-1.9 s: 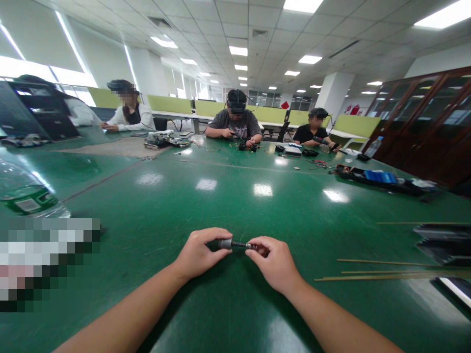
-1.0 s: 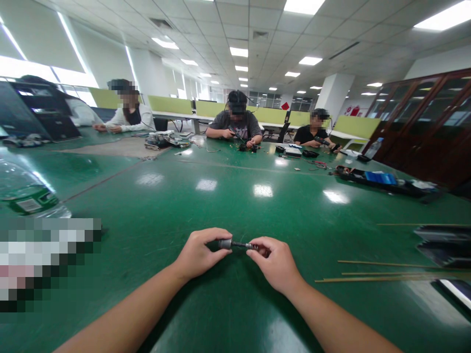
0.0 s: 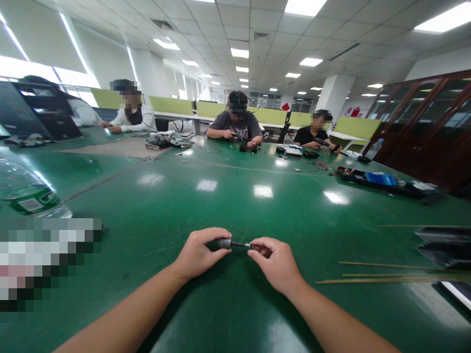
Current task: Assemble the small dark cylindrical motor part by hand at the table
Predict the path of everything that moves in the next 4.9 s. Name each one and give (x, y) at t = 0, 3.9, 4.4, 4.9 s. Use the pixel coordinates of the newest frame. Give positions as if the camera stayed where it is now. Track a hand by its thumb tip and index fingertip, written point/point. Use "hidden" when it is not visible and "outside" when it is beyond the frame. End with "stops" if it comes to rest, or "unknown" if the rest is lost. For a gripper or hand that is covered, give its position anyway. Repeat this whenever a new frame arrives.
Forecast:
right hand: (252, 251)/(250, 248) (246, 306)/(233, 282) (252, 261)/(251, 239) (249, 260)/(247, 247)

